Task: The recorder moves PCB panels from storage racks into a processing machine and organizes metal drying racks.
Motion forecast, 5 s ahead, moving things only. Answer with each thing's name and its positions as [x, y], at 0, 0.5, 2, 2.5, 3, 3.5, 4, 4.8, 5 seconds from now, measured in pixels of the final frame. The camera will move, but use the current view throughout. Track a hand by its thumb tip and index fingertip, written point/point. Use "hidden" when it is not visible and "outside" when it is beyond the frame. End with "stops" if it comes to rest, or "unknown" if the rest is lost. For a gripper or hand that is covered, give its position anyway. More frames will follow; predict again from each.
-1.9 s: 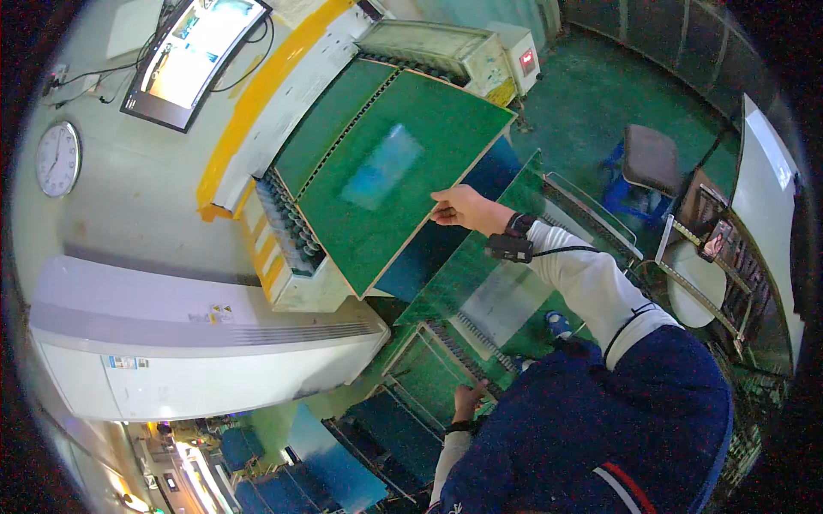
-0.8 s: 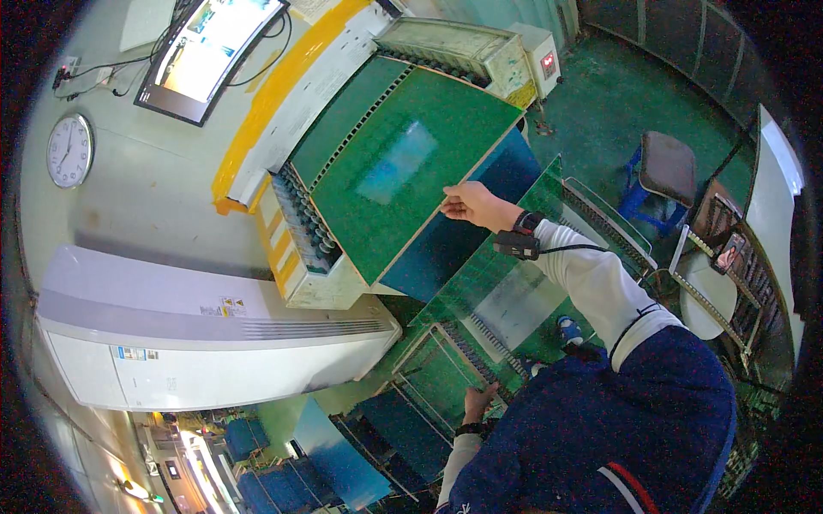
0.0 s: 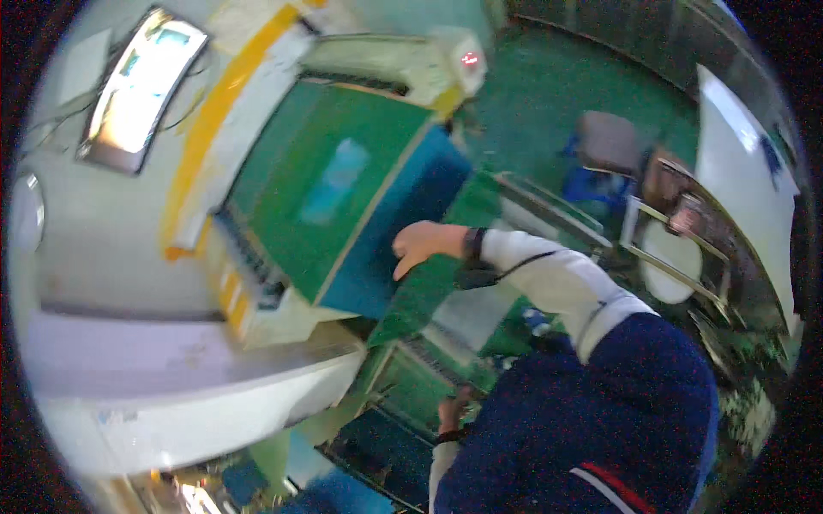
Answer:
green PCB panel: [433, 276] [452, 253] stops
right hand: [399, 278]/[416, 257] [434, 259]/[436, 259] stops

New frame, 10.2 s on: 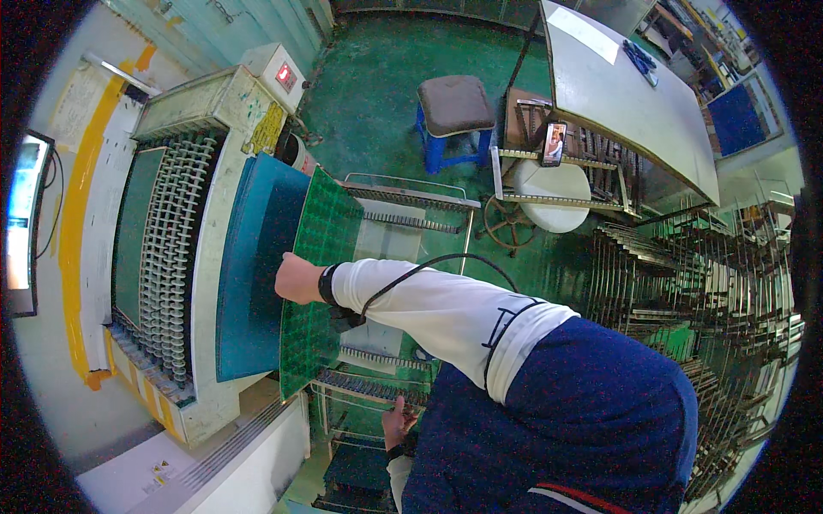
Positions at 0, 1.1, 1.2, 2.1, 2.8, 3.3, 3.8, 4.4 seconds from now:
green PCB panel: [315, 281] [310, 286] [313, 282] [157, 275] [177, 272] [170, 259] [163, 240] [163, 240]
left hand: [402, 398]/[408, 410] [397, 402]/[406, 411] [395, 398]/[404, 407] [400, 391]/[405, 400] [402, 392]/[402, 399] [406, 392]/[407, 400] [406, 397]/[406, 406] [330, 383]/[321, 388]
right hand: [297, 293]/[298, 292] [295, 296]/[297, 294] [298, 292]/[300, 291] [215, 200]/[212, 201] [207, 261]/[208, 261] [201, 258]/[211, 261] [195, 262]/[206, 269] [279, 319]/[297, 327]

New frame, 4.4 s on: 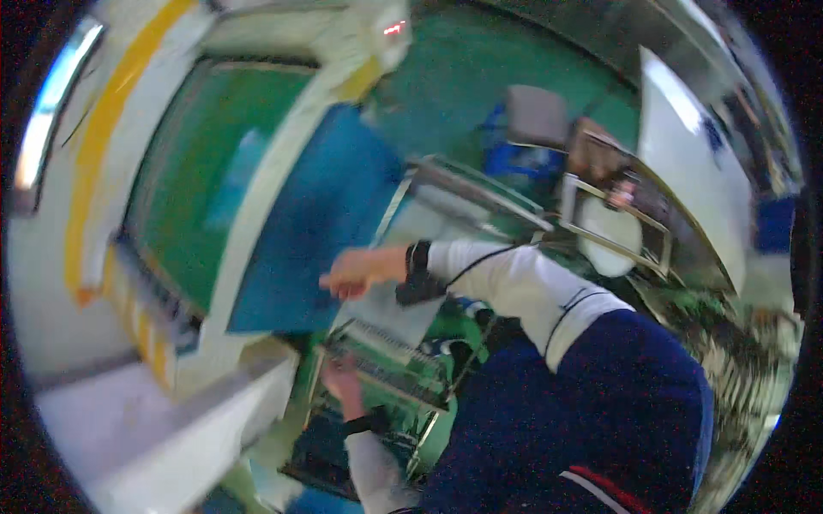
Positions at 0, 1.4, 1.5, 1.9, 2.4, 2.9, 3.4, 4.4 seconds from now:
left hand: [344, 363]/[332, 365] [320, 317]/[316, 320] [319, 321]/[315, 321] [316, 327]/[308, 325] [320, 328]/[313, 333] [324, 322]/[317, 328] [354, 318]/[355, 325] [458, 385]/[467, 388]
right hand: [323, 292]/[338, 303] [525, 318]/[530, 325] [525, 318]/[530, 327] [518, 320]/[522, 329] [513, 326]/[518, 335] [511, 325]/[515, 332] [510, 343]/[515, 350] [501, 279]/[503, 285]

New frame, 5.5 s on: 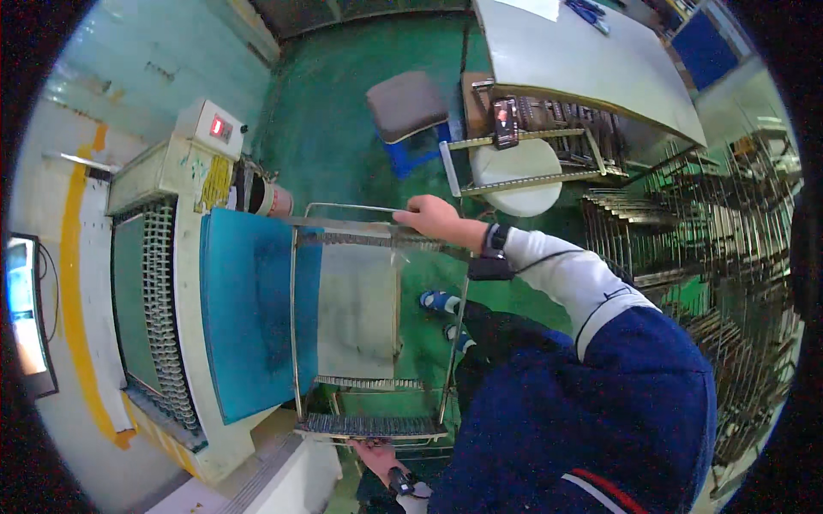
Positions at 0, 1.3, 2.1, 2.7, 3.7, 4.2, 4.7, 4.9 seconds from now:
slotted metal PCB rack: [375, 328] [712, 237] [688, 252] [701, 242] [687, 246] [674, 247] [665, 256] [663, 256]
left hand: [349, 438]/[364, 440] [658, 316]/[658, 292] [665, 292]/[667, 303] [692, 235]/[690, 228] [669, 171]/[662, 169] [657, 168]/[648, 167] [658, 192]/[652, 179] [658, 194]/[657, 178]
right hand: [399, 215]/[417, 221] [772, 234]/[772, 249] [691, 229]/[697, 225] [701, 249]/[709, 241] [688, 331]/[683, 338] [677, 335]/[666, 340] [661, 346]/[646, 349] [659, 344]/[644, 346]

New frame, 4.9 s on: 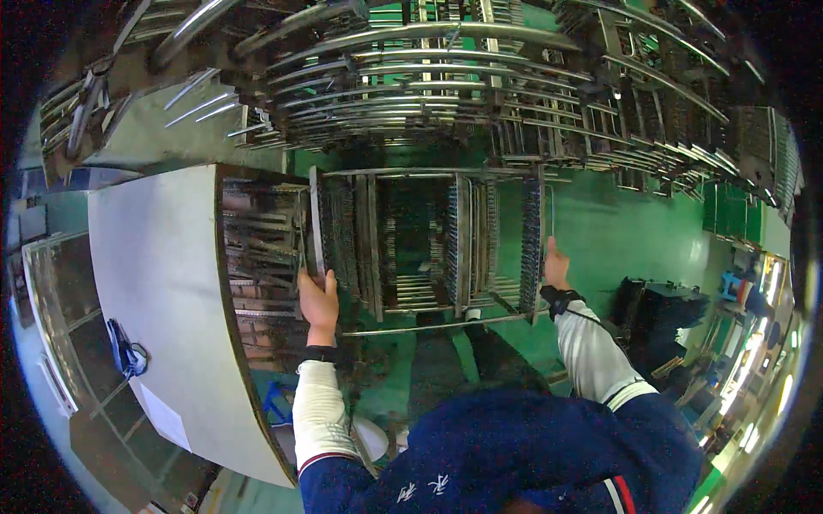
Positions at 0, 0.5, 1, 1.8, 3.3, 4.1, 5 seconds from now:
slotted metal PCB rack: [428, 249] [425, 243] [421, 247] [423, 243] [438, 245] [463, 248] [554, 264]
left hand: [330, 272]/[305, 267] [323, 273]/[293, 262] [318, 278]/[291, 267] [316, 275]/[288, 265] [451, 317]/[443, 316] [464, 309]/[451, 314] [532, 320]/[519, 314]
right hand: [551, 239]/[544, 258] [547, 248]/[551, 235] [551, 238]/[546, 247] [537, 250]/[541, 238] [548, 277]/[549, 288] [559, 358]/[552, 362] [571, 403]/[563, 407]

